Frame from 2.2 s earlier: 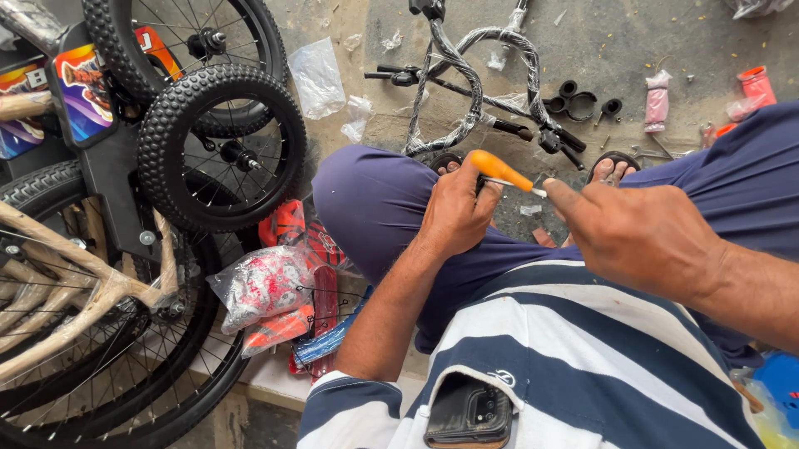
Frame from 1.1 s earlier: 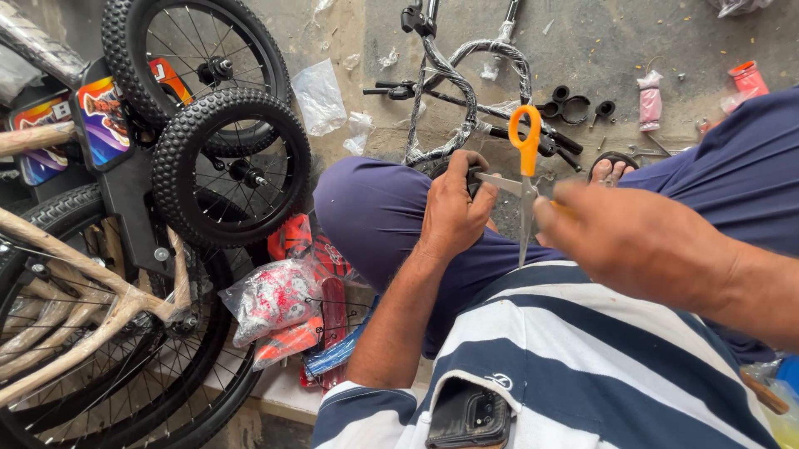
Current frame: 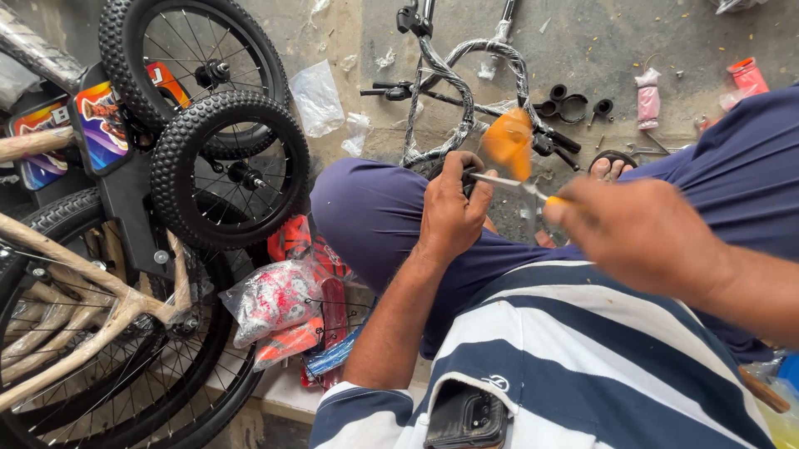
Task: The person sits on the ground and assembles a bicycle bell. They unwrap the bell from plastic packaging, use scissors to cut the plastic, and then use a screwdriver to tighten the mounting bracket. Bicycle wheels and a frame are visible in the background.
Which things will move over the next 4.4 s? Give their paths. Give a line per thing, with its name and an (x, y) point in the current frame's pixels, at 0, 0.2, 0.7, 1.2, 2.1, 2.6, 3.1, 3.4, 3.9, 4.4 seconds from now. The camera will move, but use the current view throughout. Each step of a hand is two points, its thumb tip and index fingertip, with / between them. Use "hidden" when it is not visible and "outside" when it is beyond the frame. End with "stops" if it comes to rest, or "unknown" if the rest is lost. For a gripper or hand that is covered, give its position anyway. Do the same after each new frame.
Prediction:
orange-handled scissors: (527, 185) (525, 185) (524, 197) (576, 179) (581, 180) (529, 191) (529, 189) (530, 195) (546, 181) (552, 189)
black plastic mounting bracket: (469, 181) (470, 180) (469, 181) (456, 181) (449, 175) (464, 173) (466, 173) (470, 173) (477, 176) (475, 178)
left hand: (493, 173)/(479, 166) (492, 172)/(477, 164) (494, 173)/(479, 166) (490, 178)/(465, 140) (487, 176)/(470, 146) (490, 189)/(483, 145) (493, 186)/(487, 149) (502, 184)/(489, 152) (495, 179)/(500, 148) (489, 184)/(498, 159)
right hand: (561, 222)/(569, 211) (554, 244)/(550, 191) (581, 209)/(558, 187) (624, 194)/(601, 210) (617, 208)/(611, 188) (580, 221)/(573, 191) (595, 213)/(575, 188) (583, 214)/(570, 190) (581, 210)/(587, 187) (578, 244)/(585, 210)

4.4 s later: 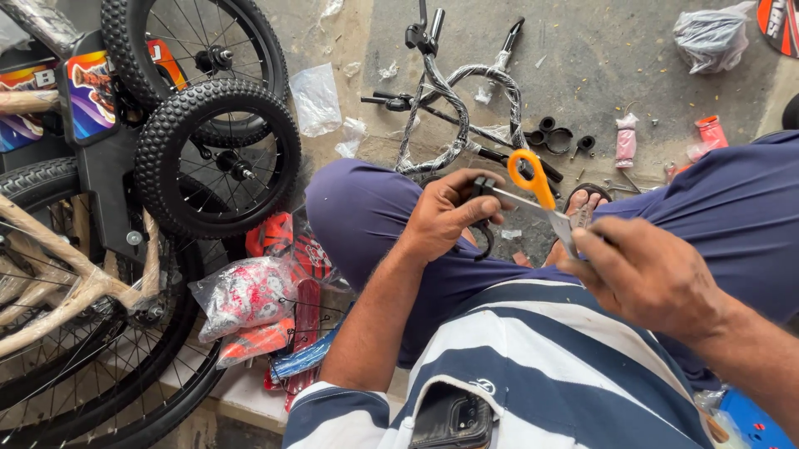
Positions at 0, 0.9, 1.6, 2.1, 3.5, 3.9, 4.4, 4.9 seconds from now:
orange-handled scissors: (552, 212) (575, 233) (587, 235) (583, 235) (572, 243) (602, 232) (580, 230) (604, 217)
black plastic mounting bracket: (479, 195) (486, 207) (490, 210) (491, 210) (486, 208) (465, 196) (461, 184) (470, 185)
left hand: (493, 201)/(501, 179) (509, 224)/(512, 194) (509, 229)/(517, 200) (512, 227)/(518, 195) (506, 228)/(513, 197) (481, 214)/(493, 183) (490, 195)/(479, 169) (488, 185)/(478, 160)
right hand: (571, 266)/(582, 234) (620, 246)/(603, 228) (609, 238)/(611, 228) (586, 250)/(589, 235) (588, 251)/(588, 249) (637, 235)/(607, 254) (607, 249)/(590, 244) (629, 234)/(608, 235)

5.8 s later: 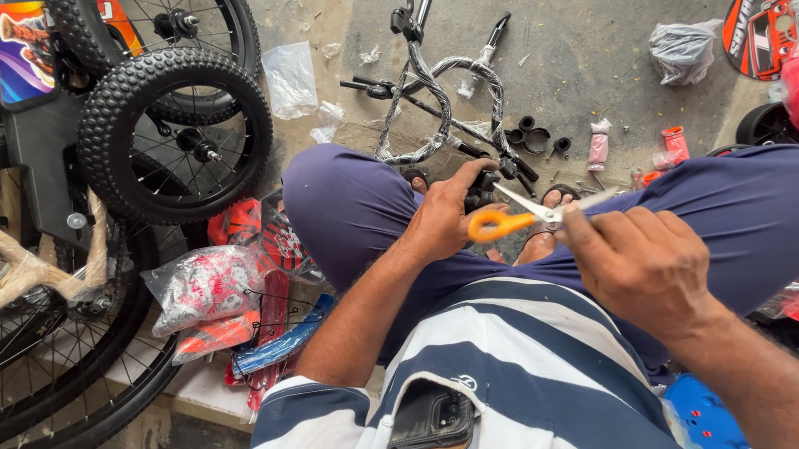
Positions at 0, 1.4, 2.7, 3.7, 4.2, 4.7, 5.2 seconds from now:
orange-handled scissors: (549, 217) (541, 224) (549, 220) (550, 221) (538, 219) (543, 231) (583, 138)
black plastic mounting bracket: (482, 191) (479, 184) (458, 177) (463, 186) (471, 190) (472, 192) (464, 180)
left hand: (507, 211)/(494, 164) (498, 194)/(487, 155) (490, 190)/(478, 150) (495, 197)/(481, 170) (495, 189)/(481, 169) (498, 191)/(480, 167) (496, 190)/(487, 161)
right hand: (570, 236)/(568, 210) (560, 245)/(561, 226) (580, 241)/(552, 249) (567, 252)/(567, 229) (556, 243)/(547, 225) (604, 218)/(566, 228) (610, 147)/(601, 136)

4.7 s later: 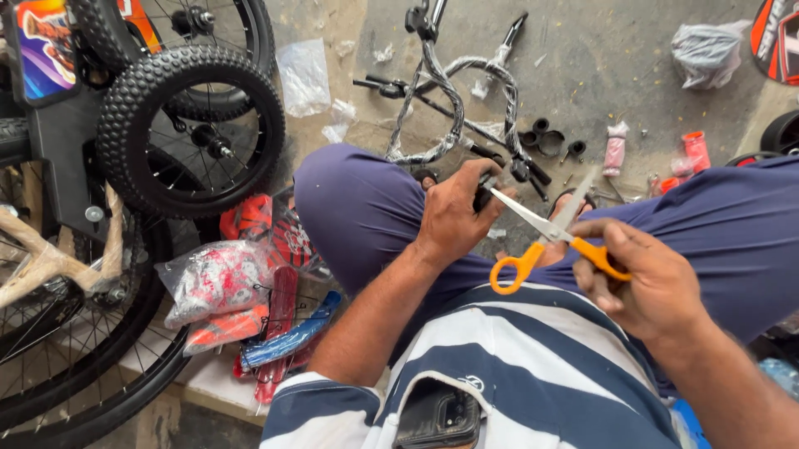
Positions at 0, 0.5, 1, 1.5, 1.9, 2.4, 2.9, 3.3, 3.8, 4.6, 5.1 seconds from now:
orange-handled scissors: (556, 232) (601, 136) (625, 93) stops
black plastic mounting bracket: (483, 191) (475, 178) (486, 177) (499, 158) (500, 162) (500, 172) (509, 179) (519, 184) (521, 193) (538, 188) (530, 184)
small metal screw: (563, 160) (563, 160) (563, 160) hidden hidden hidden (563, 166) (544, 180) hidden hidden hidden
left hand: (510, 190)/(492, 165) (507, 189)/(500, 159) (521, 177)/(507, 166) (518, 162)/(514, 142) (513, 166)/(513, 136) (512, 169)/(521, 134) (528, 184)/(534, 142) (539, 203)/(542, 156) (532, 214)/(546, 160) (544, 202)/(542, 171) (543, 193)/(535, 165)
right hand: (620, 220)/(580, 229) (629, 146)/(620, 134) (611, 122)/(630, 98) (567, 165)/(569, 166) (569, 159)/(567, 160) (568, 141)/(571, 132) (573, 175)/(570, 159) (547, 185)/(555, 171) (536, 199)/(541, 186) (560, 183)/(550, 174) (557, 188)/(551, 174)

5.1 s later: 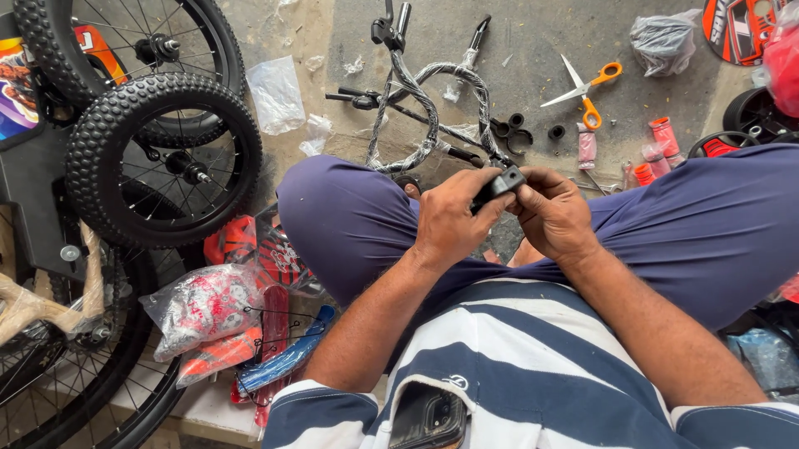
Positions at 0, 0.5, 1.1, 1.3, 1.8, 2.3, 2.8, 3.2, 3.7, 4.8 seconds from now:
black plastic mounting bracket: (499, 187) (500, 188) (504, 188) (503, 189) (505, 189) (503, 193) (505, 193) (502, 189) (449, 216) (476, 153)
left hand: (510, 195)/(500, 168) (514, 193)/(507, 170) (515, 194)/(507, 178) (516, 193)/(508, 179) (517, 196)/(510, 180) (517, 196)/(509, 178) (515, 195)/(507, 178) (504, 189)/(503, 168) (449, 193)/(453, 176) (507, 158)/(476, 159)
right hand: (527, 189)/(520, 175) (531, 175)/(524, 191) (532, 178)/(533, 184) (530, 179)/(529, 190) (534, 179)/(529, 189) (530, 179)/(528, 186) (531, 176)/(525, 193) (552, 180)/(536, 190) (725, 217)/(734, 220) (661, 222)/(664, 202)

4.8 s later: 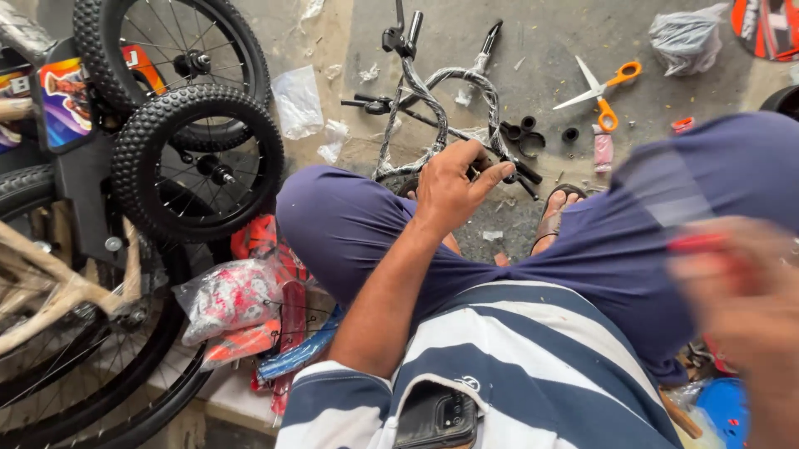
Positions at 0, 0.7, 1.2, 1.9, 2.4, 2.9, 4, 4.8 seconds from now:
black plastic mounting bracket: (482, 162) (477, 172) (490, 174) (498, 180) (506, 178) (502, 182) (504, 178) (507, 184)
red-handled screwdriver: (693, 237) (532, 230) (543, 240) (555, 244) (553, 246) (556, 247) (554, 246) (553, 254)
left hand: (512, 167)/(483, 168) (506, 165)/(476, 172) (513, 165)/(483, 170) (525, 170)/(492, 179) (526, 172)/(495, 181) (527, 173)/(497, 180) (530, 170)/(502, 176) (528, 180)/(499, 186)
right hand: (671, 235)/(674, 214) (541, 252)/(534, 230) (552, 253)/(560, 233) (562, 256)/(564, 239) (564, 259)/(570, 240) (563, 254)/(572, 232) (560, 263)/(560, 243) (554, 272)/(558, 249)

